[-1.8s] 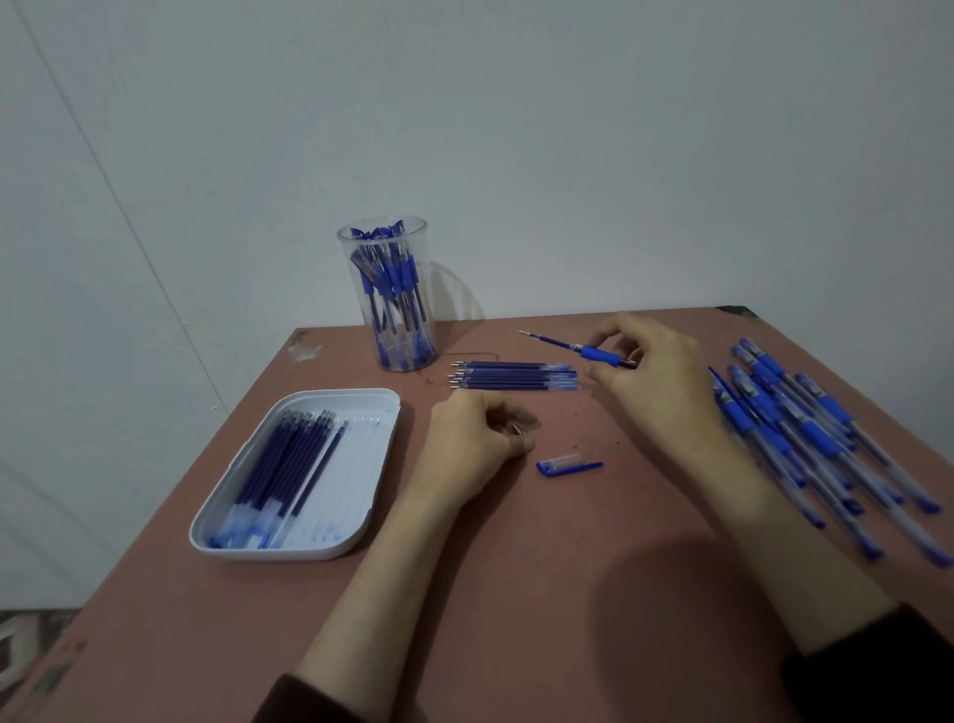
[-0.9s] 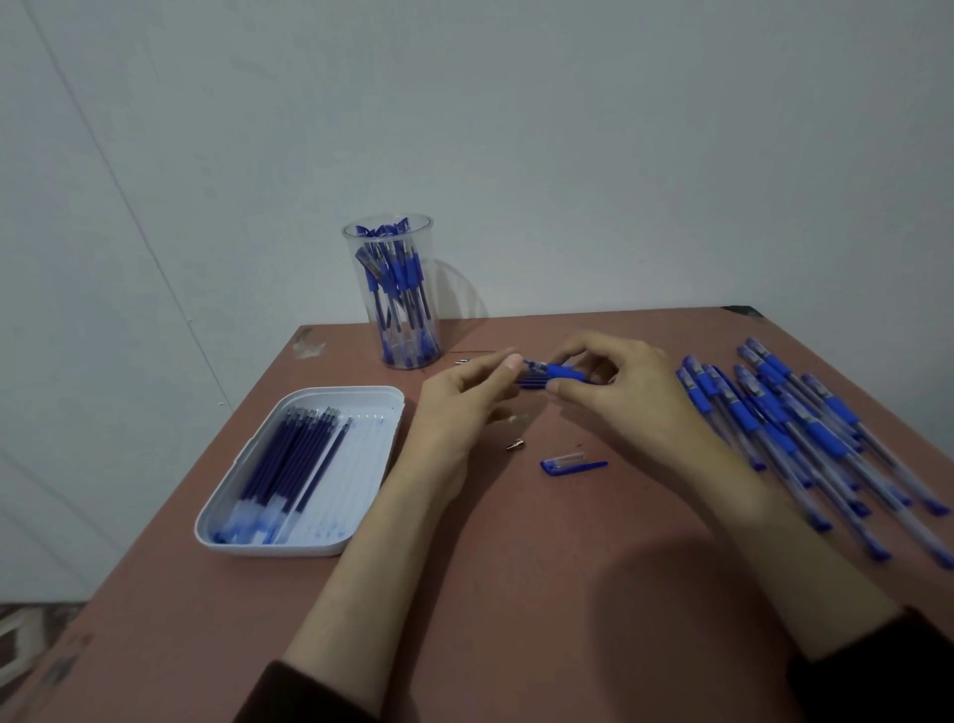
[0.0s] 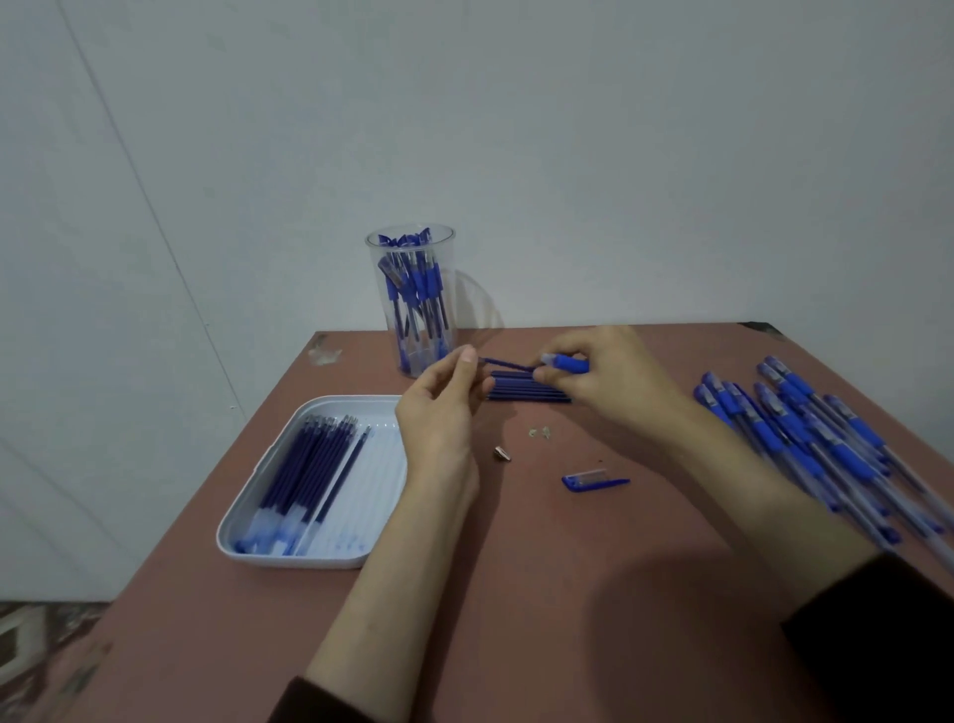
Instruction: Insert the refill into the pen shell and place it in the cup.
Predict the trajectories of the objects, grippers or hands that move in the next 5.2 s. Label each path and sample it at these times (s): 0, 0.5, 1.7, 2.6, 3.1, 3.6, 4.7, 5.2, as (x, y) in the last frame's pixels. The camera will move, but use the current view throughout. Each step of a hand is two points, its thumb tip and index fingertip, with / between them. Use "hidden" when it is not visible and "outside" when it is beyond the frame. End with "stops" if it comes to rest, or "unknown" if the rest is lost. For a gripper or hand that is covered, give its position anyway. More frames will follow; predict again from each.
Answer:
clear pen shell with blue grip: (581, 367) (567, 353) (603, 390) (593, 378) (615, 372) (620, 374) (585, 376) (586, 391)
small silver pen tip cone: (502, 453) (502, 453) (502, 453) (502, 453) (502, 453) (549, 472) (542, 358) (548, 331)
blue ink refill: (337, 486) (337, 486) (383, 385) (482, 344) (583, 320) (591, 321) hidden hidden
left hand: (469, 352)/(470, 346) (452, 350)/(452, 340) (382, 332)/(390, 341) (463, 339)/(446, 317) (539, 385)/(539, 365) (536, 481)/(528, 475) (537, 354)/(540, 345) (535, 334)/(542, 333)
right hand: (537, 367)/(527, 370) (545, 359)/(548, 369) (560, 383)/(560, 389) (560, 376)/(555, 377) (585, 337)/(571, 337) (592, 334)/(576, 335) (549, 371)/(541, 365) (557, 350)/(537, 372)

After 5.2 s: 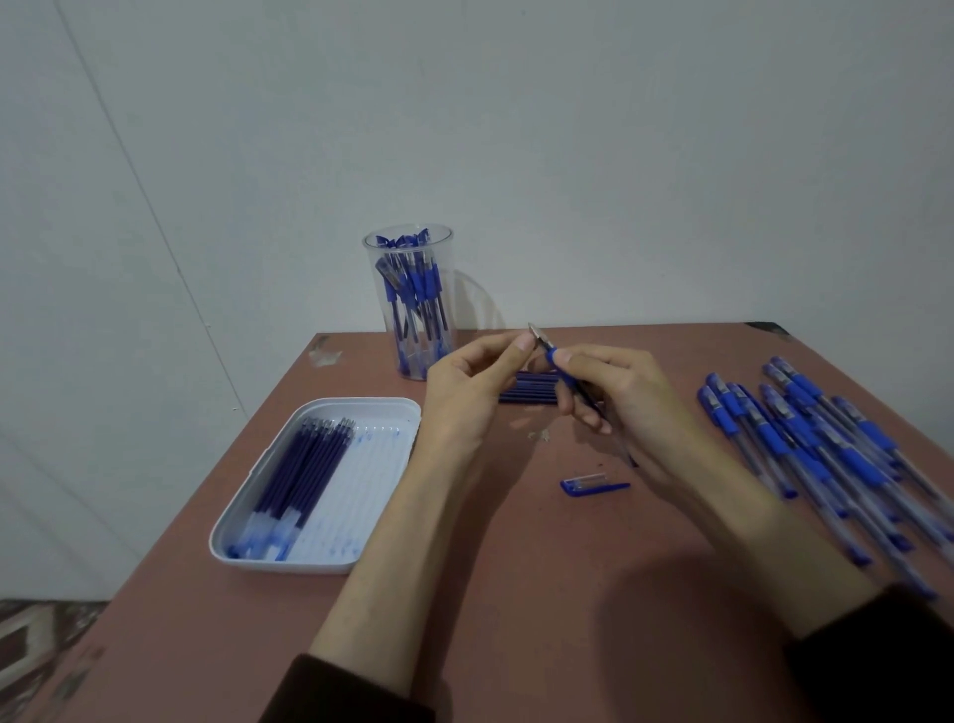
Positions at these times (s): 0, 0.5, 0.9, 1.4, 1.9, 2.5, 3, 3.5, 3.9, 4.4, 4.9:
clear pen shell with blue grip: (584, 394) (582, 401) (580, 409) (586, 407) (640, 359) (614, 382) (608, 389) (568, 344) (433, 156) (431, 291) hidden
clear pen cap with blue clip: (592, 484) (592, 484) (592, 484) (592, 484) (588, 473) (524, 394) (529, 398) (508, 309) (434, 90) (422, 232) hidden
small silver pen tip cone: (537, 334) (537, 343) (540, 347) (550, 342) (585, 327) (546, 388) hidden hidden hidden hidden hidden
left hand: (532, 335)/(539, 335) (545, 332)/(562, 350) (543, 335)/(563, 352) (552, 335)/(577, 325) (598, 480)/(591, 463) (546, 400)/(547, 386) (548, 401)/(547, 385) (501, 342)/(489, 264) (447, 281)/(344, 227) (439, 281)/(375, 234) (429, 282)/(349, 237)
right hand: (555, 352)/(534, 374) (544, 356)/(539, 393) (546, 365)/(532, 389) (561, 357)/(547, 383) (601, 346)/(593, 341) (584, 386)/(556, 377) (564, 393)/(556, 394) (535, 336)/(517, 321) (435, 135)/(434, 120) (437, 232)/(421, 217) (432, 214)/(429, 201)

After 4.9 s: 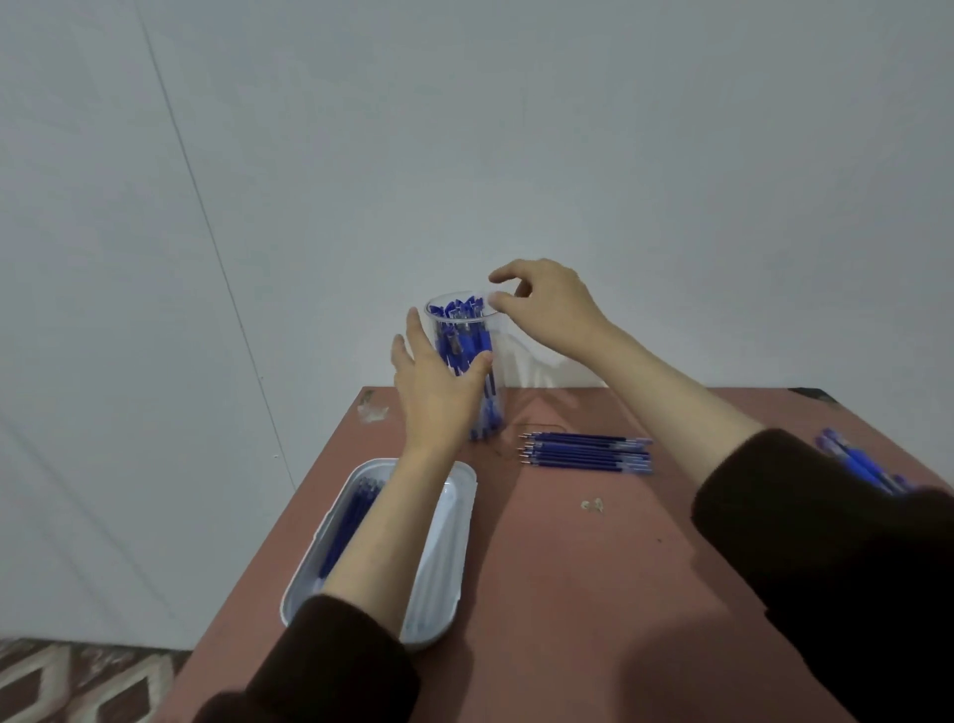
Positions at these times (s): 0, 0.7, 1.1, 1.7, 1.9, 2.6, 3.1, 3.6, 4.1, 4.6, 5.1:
clear pen shell with blue grip: outside outside outside (808, 436) (661, 484) (685, 464) (662, 508) (634, 483) (640, 464) (684, 455) (685, 459)
clear pen cap with blue clip: hidden hidden hidden (741, 418) (597, 474) (608, 489) (638, 564) stops
small silver pen tip cone: hidden hidden hidden hidden hidden (637, 444) (592, 438) (588, 438) (583, 438) (578, 474) (595, 516)
left hand: (488, 351)/(412, 306) (679, 488)/(692, 445) (672, 487)/(685, 442) (625, 470)/(633, 425) (582, 475)/(592, 441) (594, 482)/(601, 488) (610, 448)/(628, 432) (589, 431)/(591, 409) (587, 447)/(575, 415) (586, 478)/(579, 447) (611, 523)/(616, 477)
right hand: (492, 288)/(487, 273) (872, 461)/(868, 460) (938, 496)/outside (740, 423)/(714, 412) (599, 474)/(585, 470) (657, 466)/(644, 439) (612, 456)/(617, 495) (594, 456)/(585, 456) (597, 460)/(597, 457) (633, 446)/(643, 440) (634, 449)/(646, 445)

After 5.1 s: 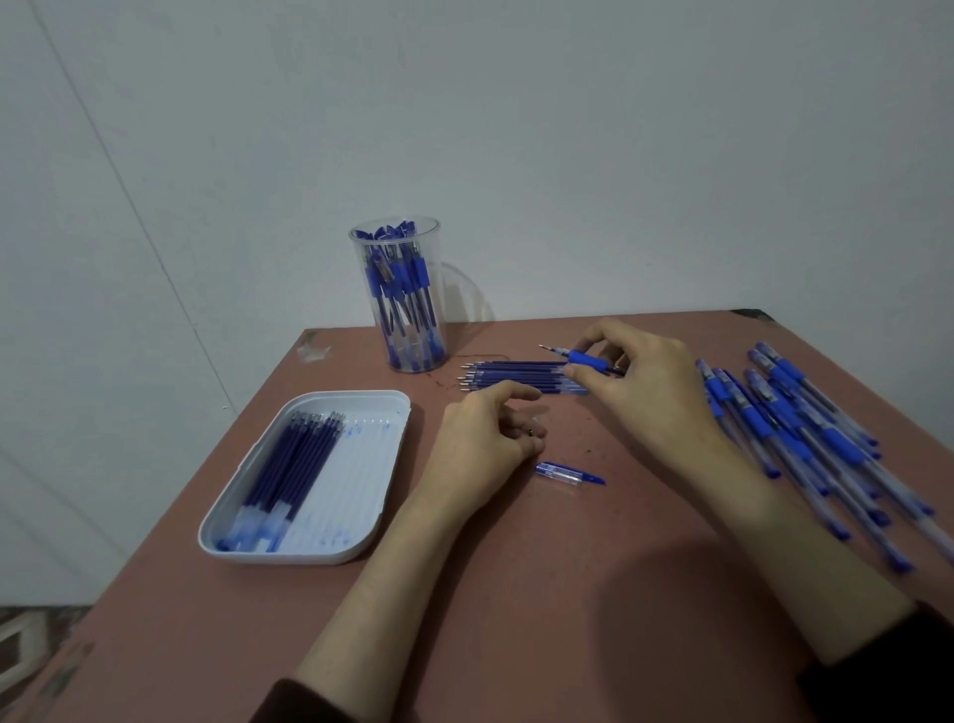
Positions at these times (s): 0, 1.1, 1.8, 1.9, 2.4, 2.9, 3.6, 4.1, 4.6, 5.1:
clear pen shell with blue grip: (610, 368) (635, 360) (568, 345) (565, 351) (558, 363) (537, 390) (570, 362) (589, 372) stops
blue ink refill: (560, 352) (493, 345) (525, 351) (521, 361) (507, 363) hidden hidden hidden hidden hidden
blue ink refill: hidden hidden hidden hidden hidden (327, 435) (490, 347) (475, 339) (478, 345) (469, 342)
left hand: (542, 438)/(548, 394) (437, 333)/(442, 331) (423, 326)/(420, 319) (424, 329)/(426, 322) (446, 333)/(447, 315) (321, 451)/(314, 455) (475, 334)/(469, 312) (461, 326)/(457, 318) (467, 333)/(461, 325) (459, 332)/(453, 325)
right hand: (564, 364)/(574, 358) (612, 361)/(603, 358) (539, 345)/(538, 351) (540, 356)/(544, 364) (523, 362)/(528, 370) (491, 384)/(501, 385) (551, 354)/(530, 347) (565, 366)/(542, 361) (556, 367)/(536, 356) (559, 372)/(539, 357)

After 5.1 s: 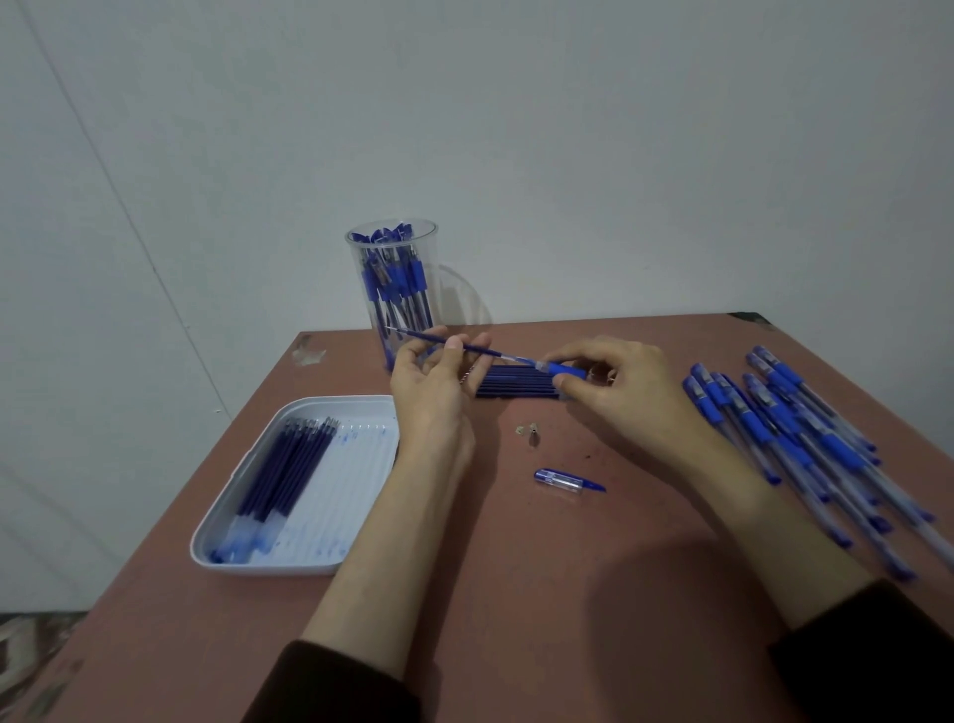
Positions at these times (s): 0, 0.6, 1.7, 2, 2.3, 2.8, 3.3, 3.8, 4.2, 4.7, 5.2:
clear pen shell with blue grip: (589, 377) (570, 373) (574, 370) (572, 371) (565, 375) (574, 388) (574, 402) (579, 405) (602, 384) (605, 370) (599, 382)
clear pen cap with blue clip: (566, 480) (566, 480) (566, 480) (566, 480) (566, 480) (566, 480) (566, 480) (566, 480) (578, 483) (493, 363) (515, 383)
small silver pen tip cone: (534, 435) (534, 435) (503, 346) (525, 356) (520, 348) (528, 339) (522, 340) (521, 347) (556, 332) (538, 356) hidden
blue ink refill: (467, 347) (513, 344) (534, 355) hidden hidden hidden hidden hidden hidden hidden hidden
left hand: (457, 337)/(451, 331) (527, 350)/(524, 331) (515, 350)/(517, 338) (527, 358)/(528, 341) (532, 353)/(516, 319) (533, 322)/(545, 331) (527, 323)/(540, 341) (523, 332)/(550, 342) (593, 496)/(592, 464) (512, 378)/(506, 354) (540, 397)/(542, 370)
right hand: (558, 377)/(538, 363) (544, 372)/(532, 357) (550, 368)/(538, 355) (547, 369)/(532, 357) (542, 364)/(528, 358) (541, 351)/(537, 359) (524, 363)/(523, 365) (531, 368)/(517, 385) (565, 356)/(566, 362) (564, 367)/(559, 368) (557, 387)/(547, 381)

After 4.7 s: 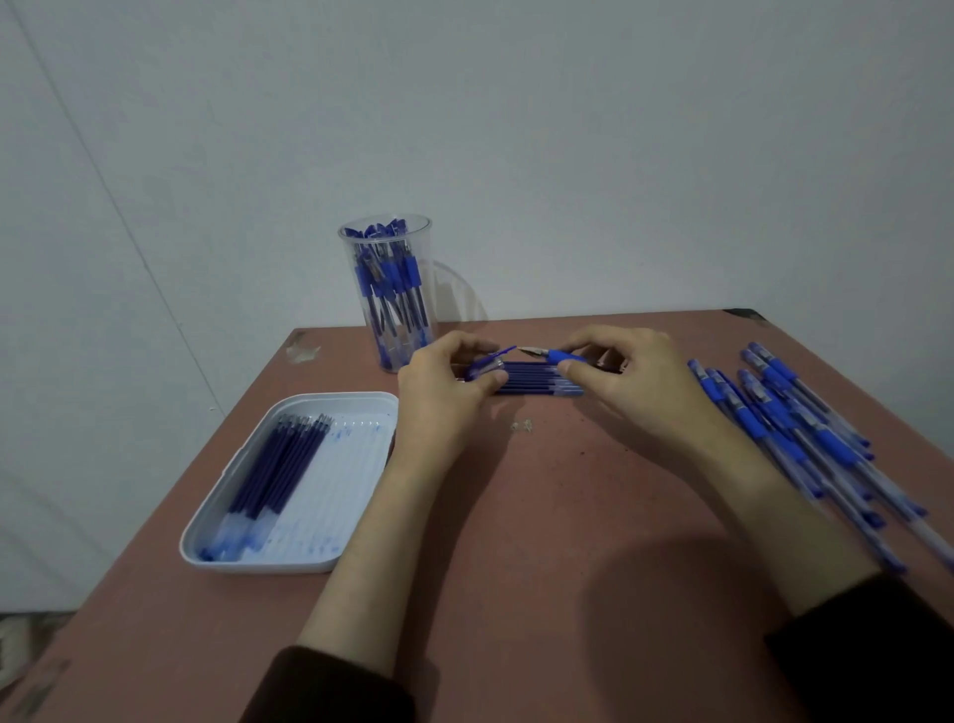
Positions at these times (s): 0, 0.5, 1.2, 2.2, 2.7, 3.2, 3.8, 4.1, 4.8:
clear pen shell with blue grip: (599, 365) (594, 378) (583, 387) (404, 137) (412, 247) (410, 284) hidden hidden hidden
clear pen cap with blue clip: (487, 359) (509, 379) (510, 377) (393, 48) (399, 179) (400, 227) hidden hidden hidden
capped clear pen with blue grip: (809, 392) (809, 392) (809, 392) hidden hidden hidden hidden (848, 399) (706, 344)
left hand: (506, 374)/(500, 350) (534, 393)/(536, 366) (531, 386)/(536, 361) (421, 278)/(359, 229) (419, 283)/(360, 234) (422, 279)/(351, 230) (636, 394)/(646, 362) (690, 408)/(707, 376) (585, 367)/(580, 319)
right hand: (558, 363)/(553, 364) (551, 383)/(541, 377) (544, 384)/(529, 378) (404, 97)/(413, 43) (406, 208)/(386, 160) (405, 217)/(390, 219) (673, 361)/(646, 347) (821, 378)/(814, 368) (656, 343)/(648, 332)

